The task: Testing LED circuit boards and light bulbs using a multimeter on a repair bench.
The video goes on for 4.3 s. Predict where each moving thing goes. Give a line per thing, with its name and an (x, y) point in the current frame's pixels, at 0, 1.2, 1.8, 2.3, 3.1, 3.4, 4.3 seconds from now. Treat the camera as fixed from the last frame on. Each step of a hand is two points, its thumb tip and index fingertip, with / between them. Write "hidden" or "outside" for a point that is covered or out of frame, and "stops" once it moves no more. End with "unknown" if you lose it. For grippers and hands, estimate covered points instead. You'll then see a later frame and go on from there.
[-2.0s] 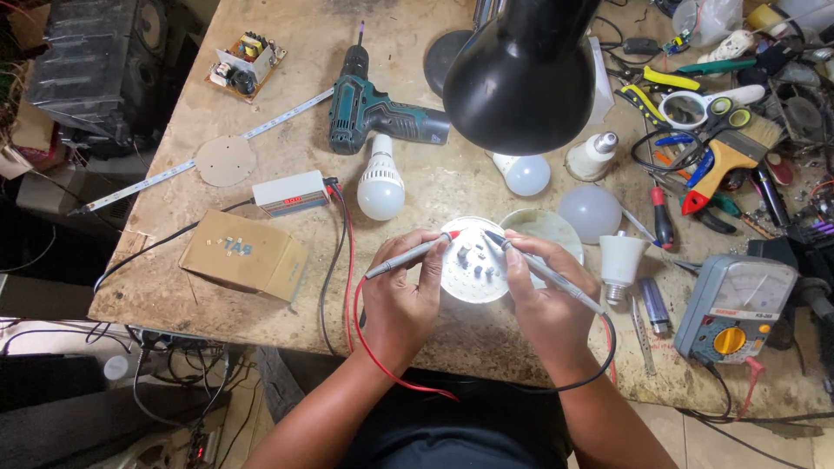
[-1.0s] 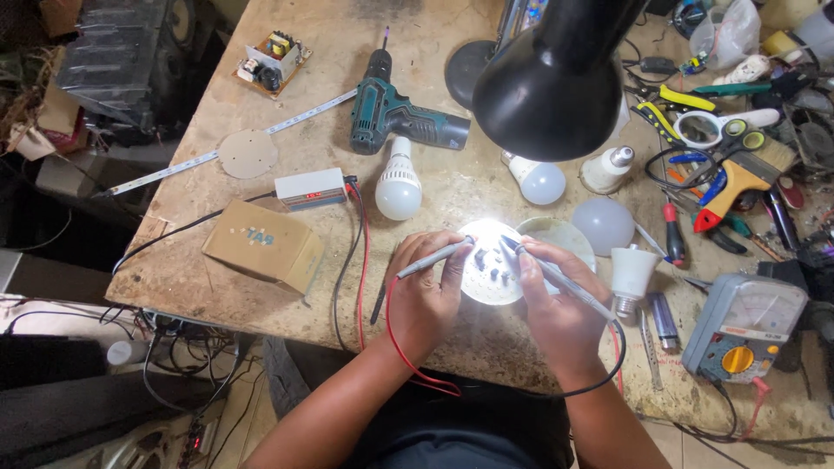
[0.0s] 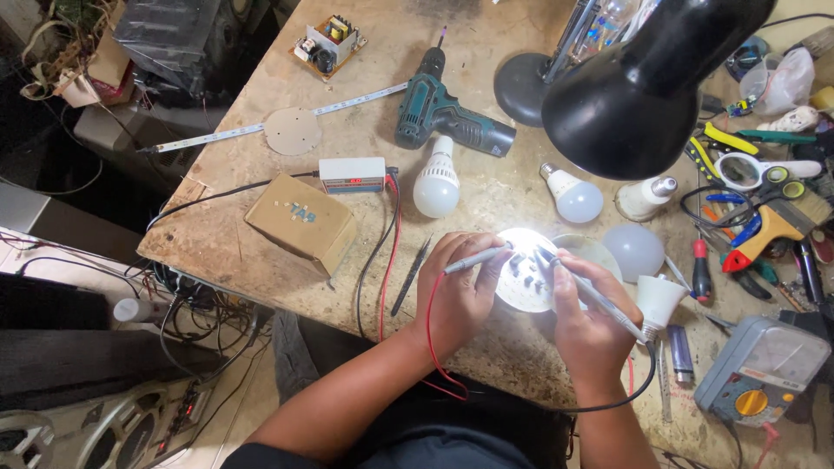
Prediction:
grey test probe with red tip and lead: (477, 258) (451, 269) (449, 271) (439, 255) (431, 313) (434, 307) (437, 307)
grey test probe with black lead: (592, 294) (606, 294) (580, 288) (567, 258) (581, 388) (576, 388) (574, 385)
open bulb with round LED board: (526, 270) (528, 272) (525, 271) (516, 238) (523, 235) stops
left hand: (505, 254)/(505, 249) (478, 255)/(481, 245) (471, 261)/(477, 244) (461, 245)/(467, 225) (449, 299)/(443, 278) (451, 293)/(445, 273) (457, 291)/(449, 273)
right hand: (565, 270)/(564, 261) (531, 312)/(585, 272) (514, 319)/(569, 278) (511, 286)/(557, 254) (557, 371)/(563, 373) (555, 371)/(557, 371) (553, 370)/(552, 373)

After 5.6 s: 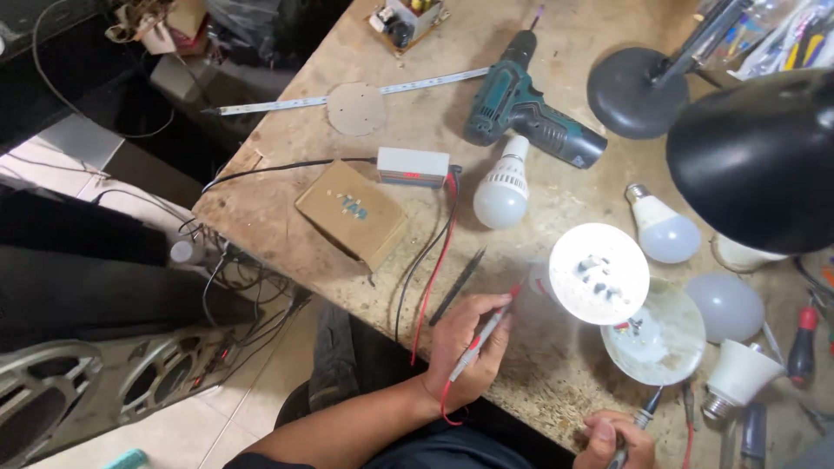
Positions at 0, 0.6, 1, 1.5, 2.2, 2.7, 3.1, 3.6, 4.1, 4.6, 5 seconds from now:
grey test probe with black lead: (631, 440) (616, 450) (609, 451) (616, 452) (626, 455) (624, 457) (625, 456) (623, 455) (618, 455) stops
right hand: (607, 423)/(605, 427) (598, 420)/(599, 423) (588, 421)/(592, 422) (594, 424)/(597, 426) stops

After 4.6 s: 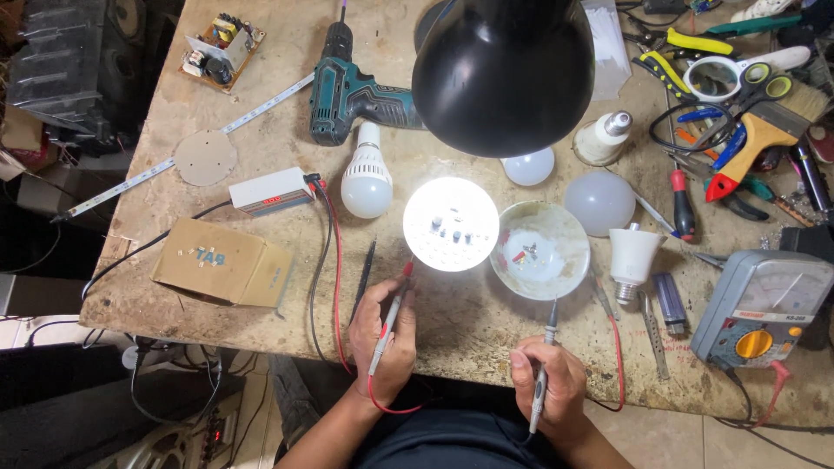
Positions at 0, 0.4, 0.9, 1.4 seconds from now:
grey test probe with red tip and lead: (390, 319) (388, 319) (385, 316) (379, 303)
grey test probe with black lead: (542, 371) (541, 373) (541, 371) (503, 351)
left hand: (409, 297)/(402, 283) (409, 297)/(400, 283) (406, 297)/(394, 280) (379, 304)/(391, 286)
right hand: (516, 357)/(522, 354) (515, 356)/(521, 355) (514, 356)/(519, 357) (498, 350)/(493, 341)

